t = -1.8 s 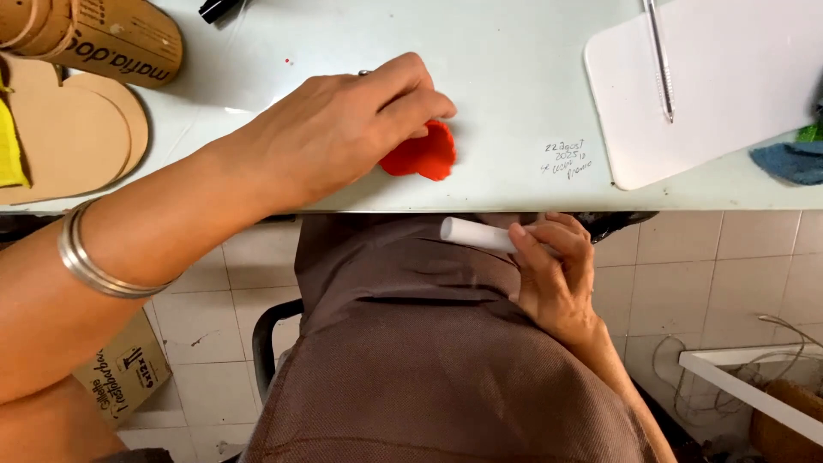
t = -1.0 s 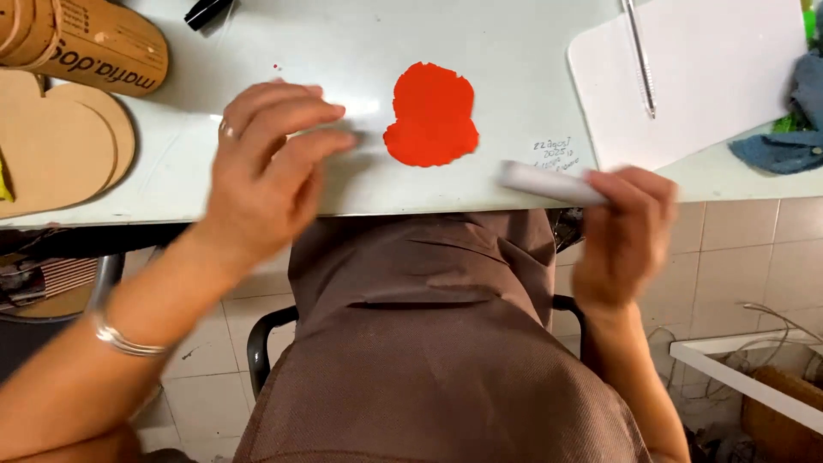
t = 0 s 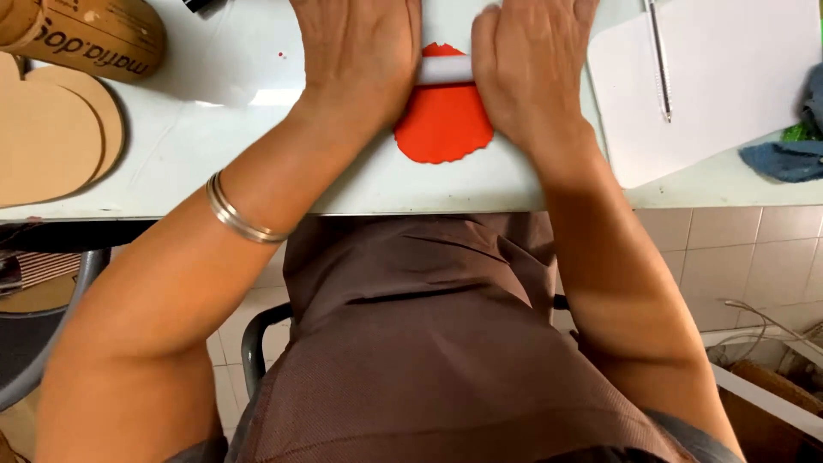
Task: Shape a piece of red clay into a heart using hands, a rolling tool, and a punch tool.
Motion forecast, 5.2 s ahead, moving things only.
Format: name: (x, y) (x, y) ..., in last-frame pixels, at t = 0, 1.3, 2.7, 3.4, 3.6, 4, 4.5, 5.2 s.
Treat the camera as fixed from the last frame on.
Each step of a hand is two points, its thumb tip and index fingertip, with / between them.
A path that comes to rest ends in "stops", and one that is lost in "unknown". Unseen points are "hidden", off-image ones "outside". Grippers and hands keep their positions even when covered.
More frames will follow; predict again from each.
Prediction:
red clay sheet: (442, 113) (442, 113) (457, 149) (474, 133) (491, 129) (471, 116) (468, 114) (453, 128)
grey-white rolling tube: (447, 69) (470, 208) (602, 130) (602, 130) (602, 130) (602, 130) (565, 150) (463, 188)
left hand: outside/(383, 15) (409, 68)/(412, 17) (451, 136)/(467, 120) (441, 99)/(449, 90) (467, 89)/(480, 74) (403, 148)/(428, 145) (444, 180)/(454, 60) (411, 196)/(419, 152)
right hand: (507, 13)/(508, 18) (521, 204)/(502, 196) (463, 151)/(496, 67) (492, 189)/(505, 161) (530, 195)/(531, 154) (584, 163)/(623, 134) (596, 167)/(601, 134) (487, 194)/(479, 166)

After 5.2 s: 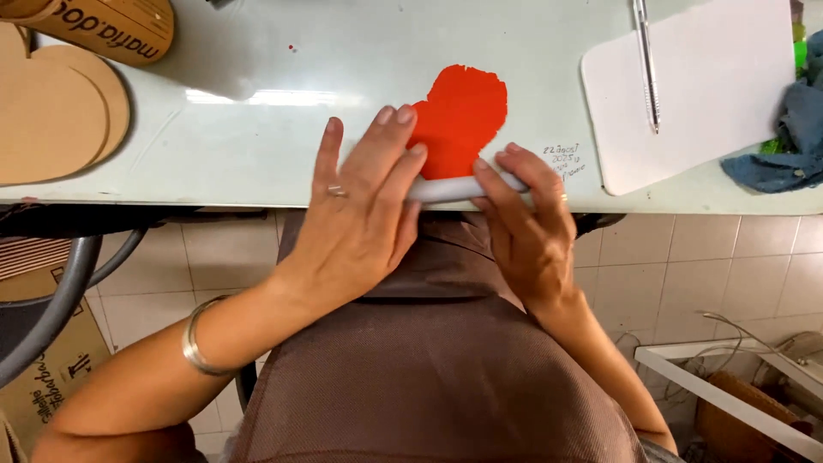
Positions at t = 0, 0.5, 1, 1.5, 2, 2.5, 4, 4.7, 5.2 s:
red clay sheet: (459, 121) (459, 121) (459, 121) (459, 121) (459, 121) (483, 111) (447, 48) (429, 64) (429, 64)
grey-white rolling tube: (463, 188) (472, 125) (485, 90) (460, 168) (561, 123) (558, 82) stops
left hand: (412, 194)/(423, 150) (451, 45)/outside outside/(466, 26) (443, 161)/(446, 95) (443, 200)/(445, 143) (447, 165)/(445, 173) (433, 60)/(409, 37) (398, 19)/(376, 7) (388, 20)/(405, 1)
right hand: (485, 195)/(479, 167) (517, 101)/(554, 28) (533, 29)/outside (476, 190)/(480, 134) (569, 171)/(576, 152) (553, 148)/(565, 136) unknown

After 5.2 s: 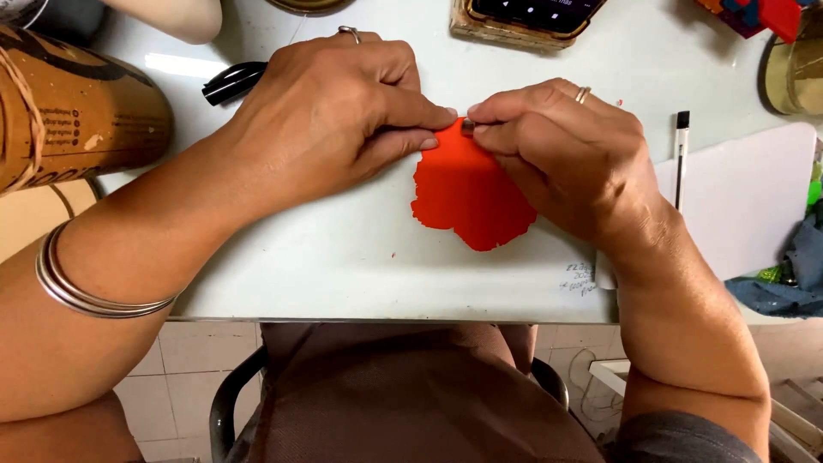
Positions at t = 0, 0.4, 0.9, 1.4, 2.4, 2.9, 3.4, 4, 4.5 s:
grey-white rolling tube: (604, 268) (604, 268) (604, 268) (472, 162) (473, 170) (476, 185) (481, 223) (530, 227) (635, 165)
small metal heart punch: (468, 126) (515, 112) hidden hidden hidden hidden hidden hidden hidden
left hand: (429, 136)/(450, 120) (442, 153)/(427, 132) (449, 122)/(449, 103) (460, 165)/(446, 139) (388, 156)/(403, 188) (436, 165)/(453, 159) (407, 227)/(423, 240) (445, 125)/(454, 96) (455, 141)/(466, 135)
right hand: (492, 126)/(485, 145) (539, 110)/(534, 129) (598, 215)/(631, 206) (483, 169)/(493, 128) (524, 171)/(523, 167) (524, 172)/(507, 156) (522, 213)/(512, 199) (581, 251)/(574, 233) (641, 213)/(658, 184)

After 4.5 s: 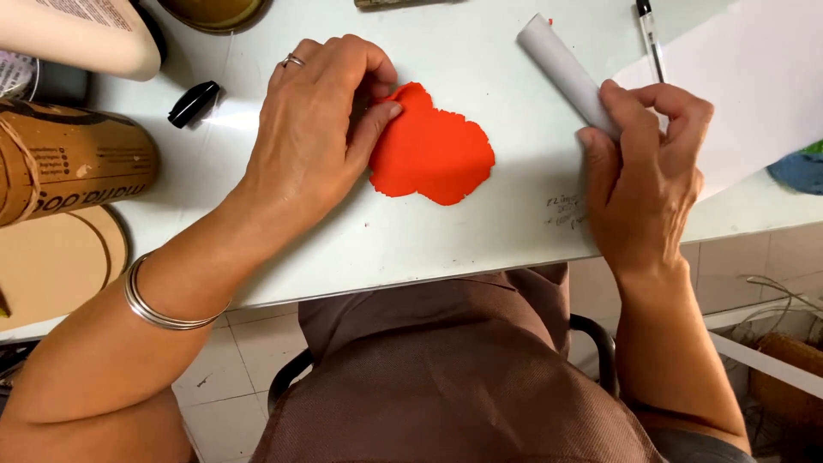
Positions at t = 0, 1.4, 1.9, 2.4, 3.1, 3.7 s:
red clay sheet: (431, 148) (444, 171) stops
grey-white rolling tube: (571, 77) (556, 36) stops
small metal heart punch: hidden (446, 104) (393, 131) (380, 139) (372, 148) (394, 145)
left hand: (383, 102)/(383, 91) (336, 199)/(382, 159) (330, 159)/(381, 156) (296, 170)/(383, 168) (314, 174)/(385, 164) (315, 177)/(386, 166)
right hand: (598, 125)/(610, 91) (450, 105)/(425, 89) (416, 138)/(392, 134) (403, 147)/(383, 142) (393, 150)/(382, 152) (416, 124)/(406, 145)

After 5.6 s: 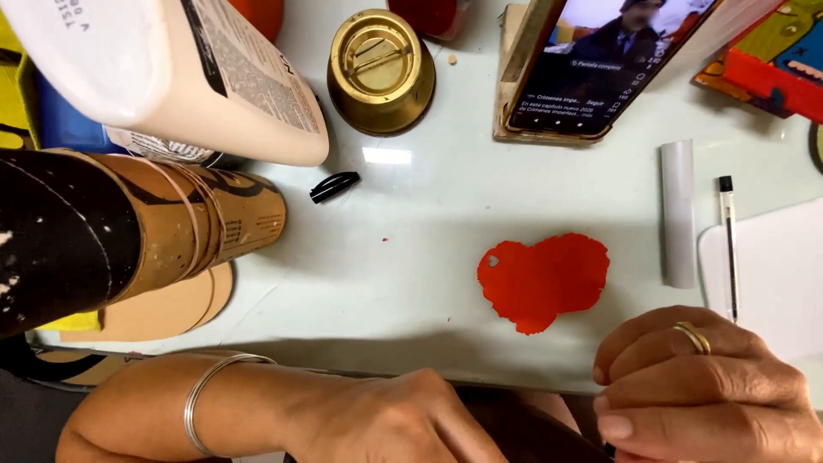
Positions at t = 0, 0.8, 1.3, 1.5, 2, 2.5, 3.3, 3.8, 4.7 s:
small metal heart punch: (610, 449) (530, 308) (568, 255) (570, 225) (557, 249) hidden hidden hidden hidden
tiny red clay heart: hidden hidden (515, 259) (513, 245) (511, 241) (510, 237) (520, 248) (783, 225) (773, 250)
left hand: outside (519, 332)/(527, 285) (508, 275)/(525, 243) (507, 263)/(520, 233) (491, 229)/(499, 220) (505, 247)/(507, 228) (493, 221)/(510, 227) (502, 243)/(507, 219) (489, 216)/(491, 205)
right hand: (619, 443)/(616, 427) (534, 328)/(548, 299) (577, 267)/(564, 243) (582, 236)/(563, 222) (574, 254)/(559, 237) (530, 258)/(538, 225) (530, 252)/(534, 246) (772, 228)/(791, 222) (563, 273)/(530, 259)

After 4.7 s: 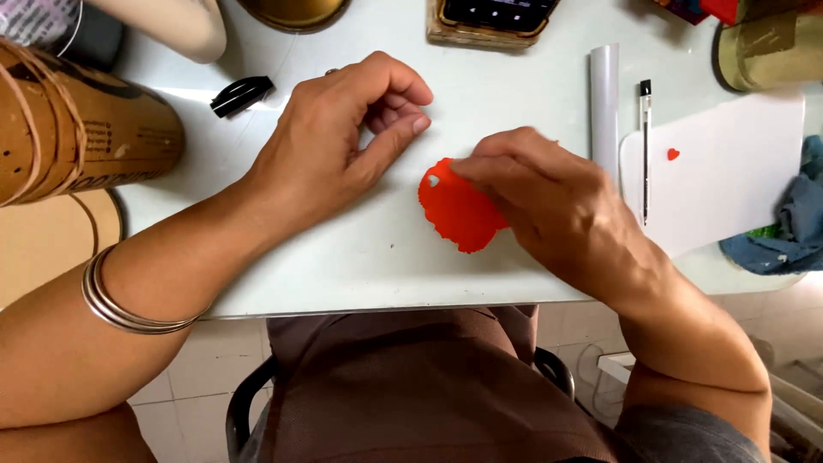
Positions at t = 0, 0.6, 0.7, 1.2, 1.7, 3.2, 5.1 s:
small metal heart punch: hidden (442, 171) (442, 172) (438, 169) (446, 164) (464, 144) hidden
left hand: (418, 121)/(420, 107) (416, 122)/(416, 111) (416, 123)/(416, 112) (419, 129)/(419, 118) (431, 184)/(441, 139) (438, 141)/(447, 127) unknown
right hand: (495, 178)/(463, 164) (469, 172)/(448, 173) (466, 170)/(448, 174) (487, 168)/(444, 171) (463, 174)/(457, 166) (474, 150)/(474, 136) (572, 307)/(583, 273)

